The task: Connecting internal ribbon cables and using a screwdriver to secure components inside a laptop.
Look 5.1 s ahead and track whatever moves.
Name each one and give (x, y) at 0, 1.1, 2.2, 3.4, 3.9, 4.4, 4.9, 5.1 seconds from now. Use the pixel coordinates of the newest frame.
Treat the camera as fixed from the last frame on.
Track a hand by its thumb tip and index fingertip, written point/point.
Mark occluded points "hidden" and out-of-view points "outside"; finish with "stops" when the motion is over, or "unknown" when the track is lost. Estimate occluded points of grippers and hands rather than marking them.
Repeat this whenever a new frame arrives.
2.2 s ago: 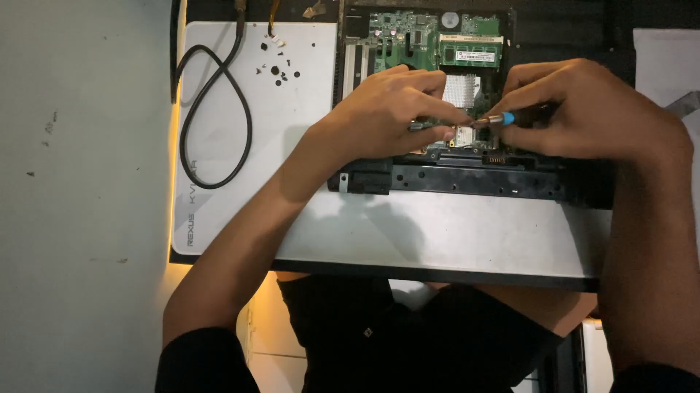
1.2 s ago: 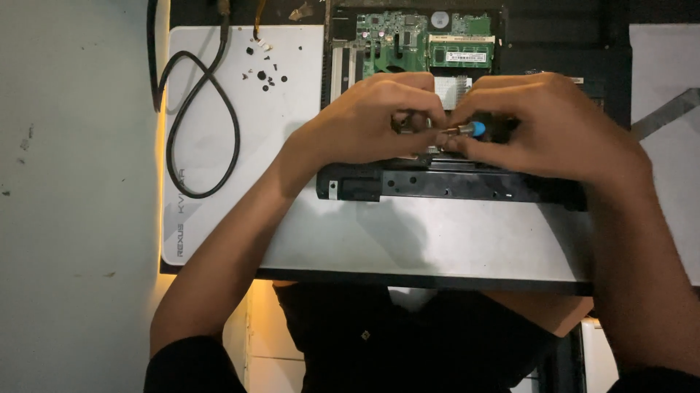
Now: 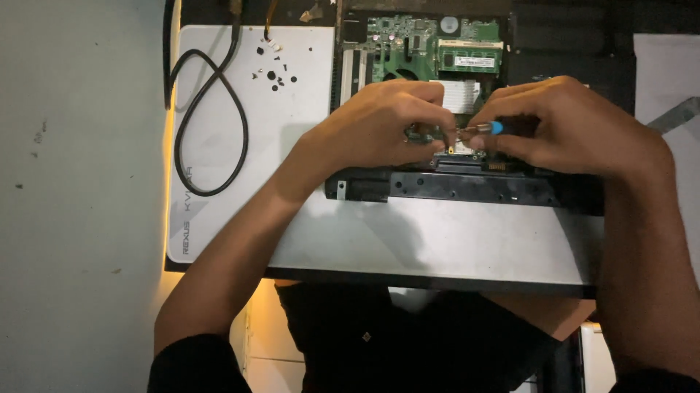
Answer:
blue and black screwdriver: (514, 127) (492, 132) (502, 135) (512, 134) (503, 133) (500, 131) (491, 136) (489, 136)
left hand: (440, 141)/(448, 142) (454, 147)/(451, 141) (456, 148)/(453, 140) (441, 133)/(456, 135) (448, 144)/(449, 141) (452, 144)/(444, 142) (429, 145)/(440, 145) (437, 149)/(449, 146)
right hand: (480, 152)/(464, 141) (467, 154)/(458, 135) (477, 148)/(464, 143) (469, 158)/(462, 148) (494, 148)/(467, 132) (485, 143)/(462, 130) (488, 149)/(475, 140) (483, 148)/(472, 136)

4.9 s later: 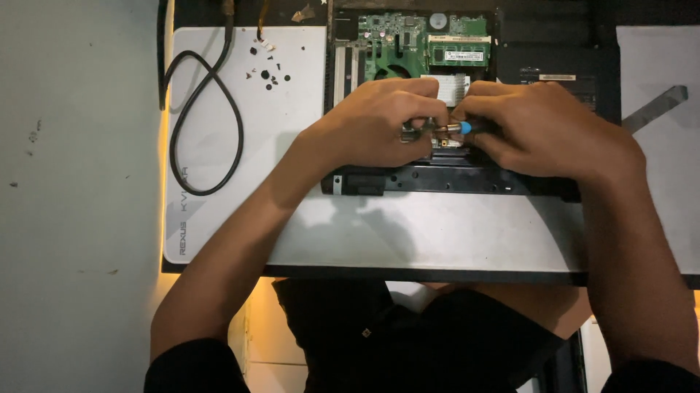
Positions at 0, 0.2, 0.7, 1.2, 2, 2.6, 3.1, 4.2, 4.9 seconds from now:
left hand: (423, 136)/(433, 136) (431, 141)/(442, 137) (426, 140)/(442, 137) (427, 138)/(440, 131) (429, 138)/(433, 136) (429, 138)/(436, 141) (429, 143)/(420, 146) (416, 146)/(431, 139) (415, 146)/(433, 141)
right hand: (480, 139)/(468, 132) (476, 139)/(464, 128) (476, 138)/(461, 128) (472, 140)/(455, 123) (476, 137)/(464, 126) stops

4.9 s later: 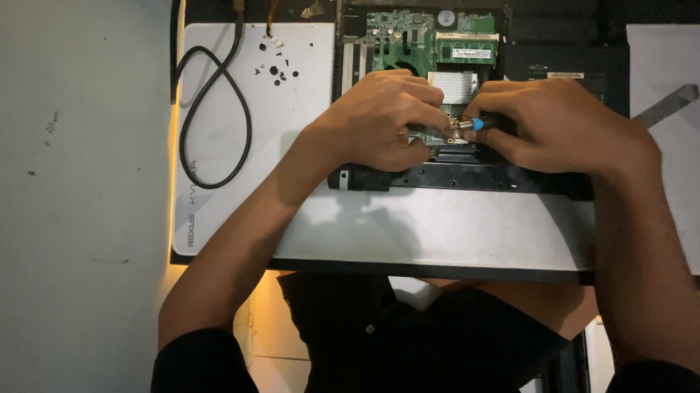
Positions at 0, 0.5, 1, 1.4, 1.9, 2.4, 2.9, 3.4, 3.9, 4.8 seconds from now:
blue and black screwdriver: (494, 122) (494, 124) (495, 123) (497, 123) (497, 124) (497, 124) (498, 122) (525, 82) (533, 78) (548, 71)
right hand: (484, 138)/(470, 126) (483, 138)/(471, 132) (485, 137)/(468, 125) (485, 136)/(466, 125) (489, 137)/(471, 128) (485, 137)/(473, 131) (489, 135)/(473, 128) (503, 105)/(496, 75) (508, 105)/(497, 93) (468, 137)/(478, 129)

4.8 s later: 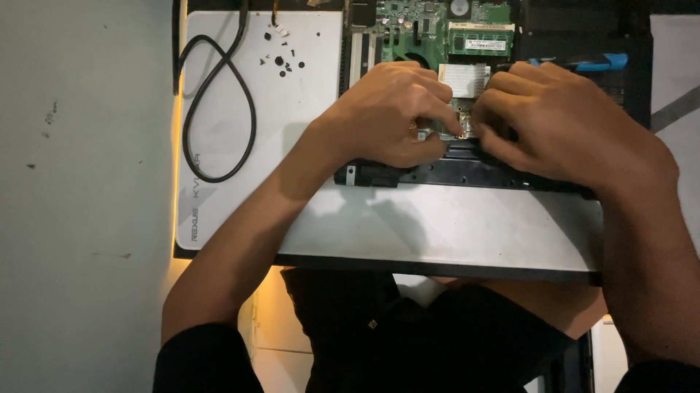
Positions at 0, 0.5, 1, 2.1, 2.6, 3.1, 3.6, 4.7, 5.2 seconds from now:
left hand: (438, 139)/(457, 139) (432, 138)/(450, 137) (435, 143)/(445, 140) (439, 144)/(431, 141) (436, 145)/(426, 141) (435, 143)/(417, 137) (439, 145)/(432, 140) (466, 133)/(479, 119) (467, 129)/(476, 127)
right hand: (478, 133)/(488, 124) (475, 133)/(491, 130) (475, 131)/(488, 130) (475, 131)/(487, 131) (474, 133)/(486, 129) (474, 136)/(482, 127) (480, 135)/(484, 131) (499, 140)/(488, 131) (495, 139)/(494, 136)

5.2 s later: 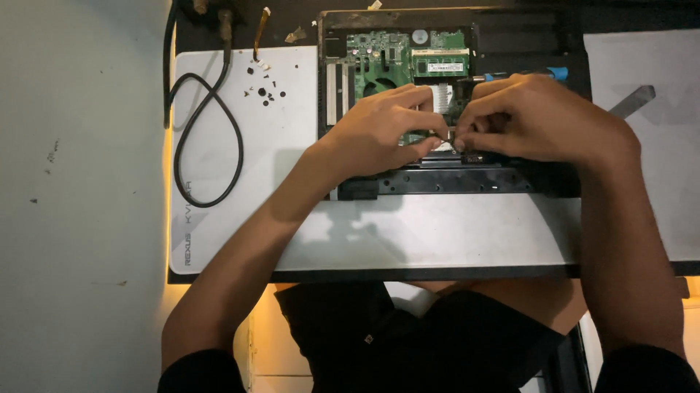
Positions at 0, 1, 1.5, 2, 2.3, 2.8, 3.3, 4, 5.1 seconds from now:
left hand: (436, 141)/(444, 139) (445, 142)/(442, 138) (439, 139)/(439, 139) (449, 144)/(435, 146) (446, 128)/(433, 137) (408, 147)/(431, 151) (408, 149)/(429, 151) (416, 147)/(429, 151) (437, 146)/(432, 135)
right hand: (462, 148)/(461, 146) (461, 141)/(456, 139) (469, 150)/(463, 139) (469, 152)/(458, 150) (473, 148)/(453, 145) (467, 155)/(445, 155) (464, 157)/(450, 153) (462, 163)/(447, 157) (473, 129)/(464, 128)

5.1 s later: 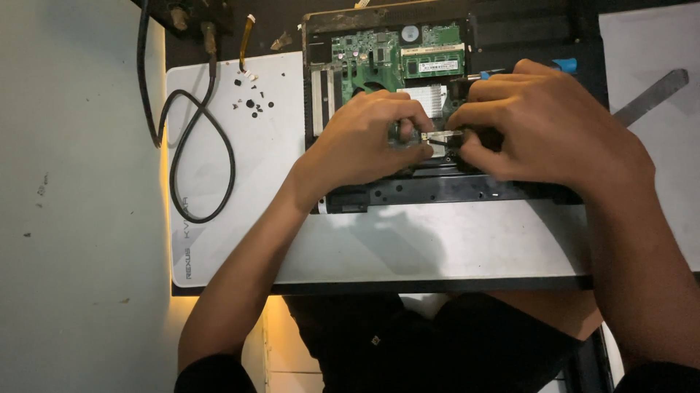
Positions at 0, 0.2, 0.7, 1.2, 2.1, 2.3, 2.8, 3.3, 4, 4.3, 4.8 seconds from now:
left hand: (430, 153)/(423, 141) (429, 151)/(422, 138) (429, 151)/(426, 140) (426, 143)/(428, 137) (431, 140)/(430, 124) (433, 149)/(431, 145) (448, 182)/(465, 147) (446, 178)/(460, 152) (444, 180)/(462, 150) (445, 173)/(451, 147) (442, 168)/(445, 147)
right hand: (467, 134)/(459, 132) (470, 133)/(460, 129) (466, 136)/(450, 130) (464, 153)/(443, 156) (481, 140)/(464, 143) (491, 105)/(475, 111) (530, 61)/(513, 68) (518, 174)/(501, 152) (502, 172)/(494, 154) (498, 163)/(498, 153) (492, 167)/(495, 155)

